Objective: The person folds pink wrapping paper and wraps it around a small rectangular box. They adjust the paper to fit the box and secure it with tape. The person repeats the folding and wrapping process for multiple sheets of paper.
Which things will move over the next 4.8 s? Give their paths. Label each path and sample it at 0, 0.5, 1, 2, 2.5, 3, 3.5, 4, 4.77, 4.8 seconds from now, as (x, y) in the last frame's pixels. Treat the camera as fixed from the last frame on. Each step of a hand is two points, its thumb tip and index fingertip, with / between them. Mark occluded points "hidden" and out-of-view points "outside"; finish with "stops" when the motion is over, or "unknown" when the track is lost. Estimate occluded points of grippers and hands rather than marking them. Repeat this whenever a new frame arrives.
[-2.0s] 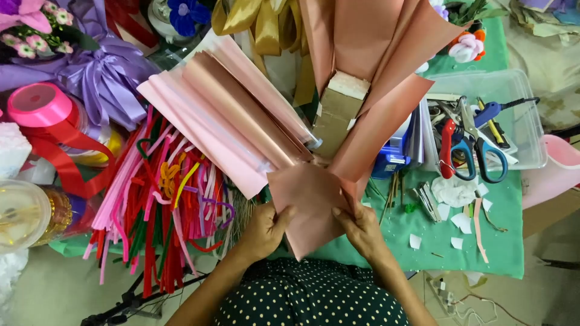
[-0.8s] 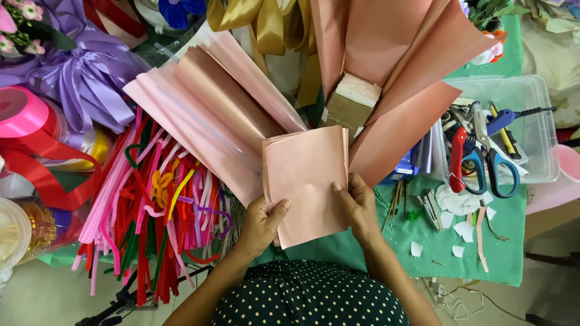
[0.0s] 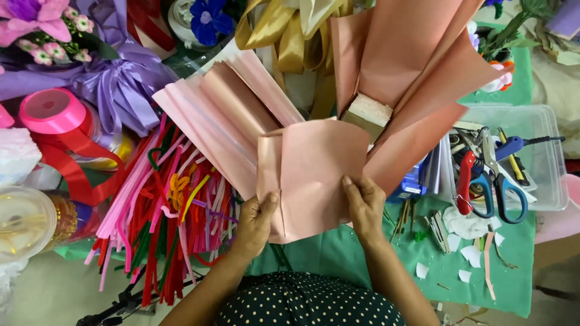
single pink paper sheet: (322, 177) (387, 167) (392, 178) (393, 190) (348, 189) (339, 194) (344, 195) (322, 184) stops
stack of small pink paper sheets: (271, 181) (251, 137) (223, 115) (279, 171) stops
left hand: (275, 192)/(270, 218) (232, 164)/(237, 162) (207, 133)/(187, 120) (252, 167)/(223, 130) (331, 204)/(333, 191) (325, 202)/(320, 209) (248, 212)/(319, 182) (319, 208)/(317, 184) (316, 201)/(314, 188) (312, 199)/(311, 189)
right hand: (349, 181)/(343, 184) (412, 192)/(408, 186) (410, 202)/(407, 194) (416, 210)/(409, 204) (375, 203)/(367, 198) (392, 204)/(402, 182) (360, 222)/(375, 210) (327, 208)/(327, 209) (335, 202)/(348, 218) (334, 203)/(349, 219)

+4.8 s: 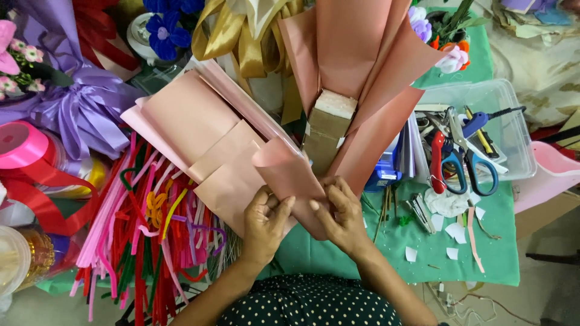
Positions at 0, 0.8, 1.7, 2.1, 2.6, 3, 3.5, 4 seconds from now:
single pink paper sheet: (294, 184) (294, 181) (316, 167) (289, 193) (271, 177) (281, 155) (291, 142) (271, 151)
left hand: (289, 199)/(288, 190) (255, 185)/(253, 183) (267, 212)/(272, 198) (301, 196)/(293, 196) (270, 161)/(270, 171) (295, 174)/(291, 185) (285, 171)/(262, 154) (294, 179)/(288, 160)
right hand: (310, 200)/(326, 214) (346, 189)/(339, 194) (320, 181)/(319, 183) (299, 201)/(299, 202) (297, 202)/(301, 208) (309, 180)/(310, 188) (315, 175)/(318, 184) (295, 197)/(295, 201)

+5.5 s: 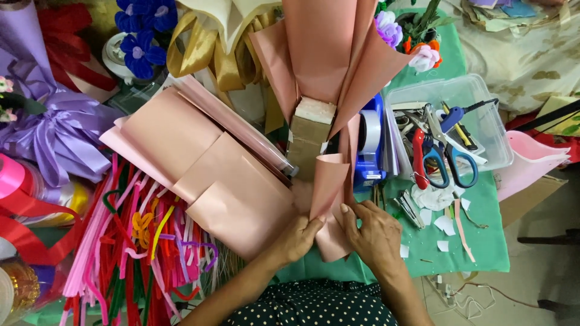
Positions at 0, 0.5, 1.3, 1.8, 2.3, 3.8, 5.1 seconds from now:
single pink paper sheet: (330, 205) (297, 207) (242, 231) (237, 228) (213, 193) (129, 237) (144, 225)
stack of small pink paper sheets: (237, 195) (237, 195) (221, 191) (198, 157) (208, 141) (145, 151) (87, 99)
bundle of large pink wrapping papers and cellophane: (181, 134) (181, 134) (181, 134) (181, 134) (160, 127) (128, 103) (91, 61)
long folded salmon-pink paper: (350, 172) (337, 176) (342, 178) stops
left hand: (326, 220)/(313, 242) (295, 220)/(296, 236) (236, 253)/(240, 256) (235, 249)/(243, 256) (214, 210)/(208, 192) (141, 263)/(145, 233) (150, 252)/(154, 229)
right hand: (344, 209)/(351, 221) (334, 192)/(344, 177) (271, 199)/(274, 175) (274, 163)/(279, 166) (252, 149)/(257, 119) (190, 155)/(191, 149) (80, 111)/(117, 64)

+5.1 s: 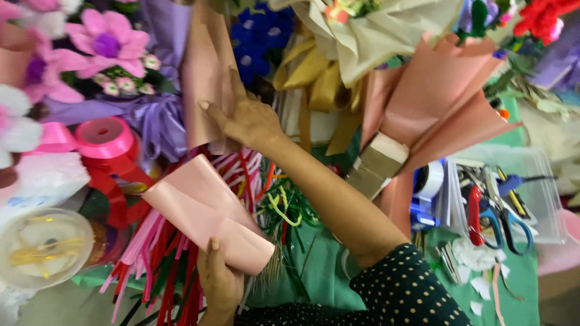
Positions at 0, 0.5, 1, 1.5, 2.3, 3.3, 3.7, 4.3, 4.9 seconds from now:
single pink paper sheet: (209, 213) (291, 200) (323, 193) (327, 191) (318, 199) (323, 192) (321, 194) (338, 201) (338, 208)
stack of small pink paper sheets: (207, 91) (220, 95) stops
bundle of large pink wrapping papers and cellophane: (208, 59) (232, 73) stops
left hand: (213, 240)/(213, 218) (284, 223)/(297, 211) (319, 209)/(329, 206) (327, 206)/(325, 196) (327, 203)/(316, 194) (329, 207)/(337, 201) (345, 214)/(338, 193) (346, 211)/(356, 216) (307, 208)/(341, 202)
right hand: (203, 100)/(231, 66) (341, 233)/(321, 220) (348, 222)/(354, 231) (351, 223)/(361, 233) (344, 220)/(347, 223) (360, 214)/(362, 219) (349, 220)/(350, 226) (354, 214)/(358, 229) (358, 223)/(355, 239)

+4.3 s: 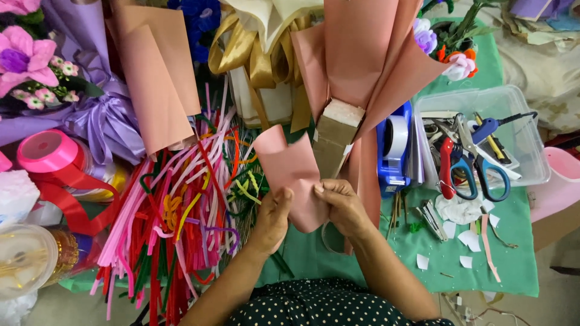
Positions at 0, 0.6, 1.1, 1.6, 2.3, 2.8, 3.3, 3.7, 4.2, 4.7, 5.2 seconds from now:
single pink paper sheet: (293, 177) (291, 183) (295, 180) (313, 196) (283, 160) (260, 162) (266, 158) (277, 162) (296, 158) (292, 161) (286, 170)
left hand: (291, 185)/(306, 189) (258, 188)/(298, 177) (284, 193)/(292, 178) (287, 198)/(302, 189) (307, 214)/(258, 162) (276, 187)/(286, 204) (289, 186)/(298, 194) (298, 193)/(304, 185) (302, 193)/(297, 170) (295, 186)/(292, 173) (290, 192)/(284, 174)
right hand: (318, 188)/(323, 201) (310, 195)/(310, 211) (310, 190)/(304, 199) (356, 169)/(333, 165) (329, 188)/(334, 156) (310, 193)/(321, 159) (306, 197)/(311, 166) (307, 193)/(310, 196) (323, 181)/(323, 182) (311, 181)/(313, 181) (319, 190)/(319, 188)

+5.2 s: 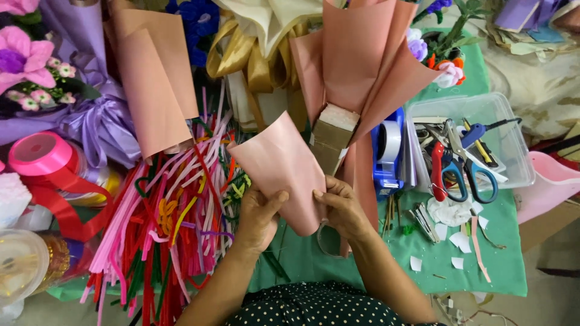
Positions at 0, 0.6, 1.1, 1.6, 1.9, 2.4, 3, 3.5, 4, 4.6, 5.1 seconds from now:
single pink paper sheet: (283, 172) (276, 179) (318, 173) (302, 182) (304, 191) (282, 192) (247, 196) (213, 218) (215, 223) (273, 230) (288, 216)
small rectangular box with fanned pink paper: (333, 138) (333, 138) (334, 134) (312, 148) (311, 152) (293, 153) (297, 169) stops
long folded salmon-pink paper: (360, 179) (360, 179) (360, 179) (360, 179) (360, 179) (360, 179) (360, 179) (342, 194) (340, 181) stops
left hand: (287, 193)/(281, 176) (284, 191)/(280, 179) (319, 182)/(322, 155) (304, 196)/(301, 169) (302, 203)/(300, 175) (279, 206)/(273, 193) (250, 213)/(244, 196) (224, 238)/(212, 219) (228, 247)/(215, 224) (271, 247)/(271, 230) (279, 248)/(269, 212)
right hand: (315, 192)/(316, 190) (350, 172)/(365, 150) (345, 147)/(346, 129) (321, 154)/(318, 144) (322, 161)/(316, 148) (305, 162)/(297, 146) (326, 172)/(326, 140) (349, 204)/(348, 191) (353, 172)/(360, 172) (305, 238)/(295, 233) (304, 238)/(315, 246)

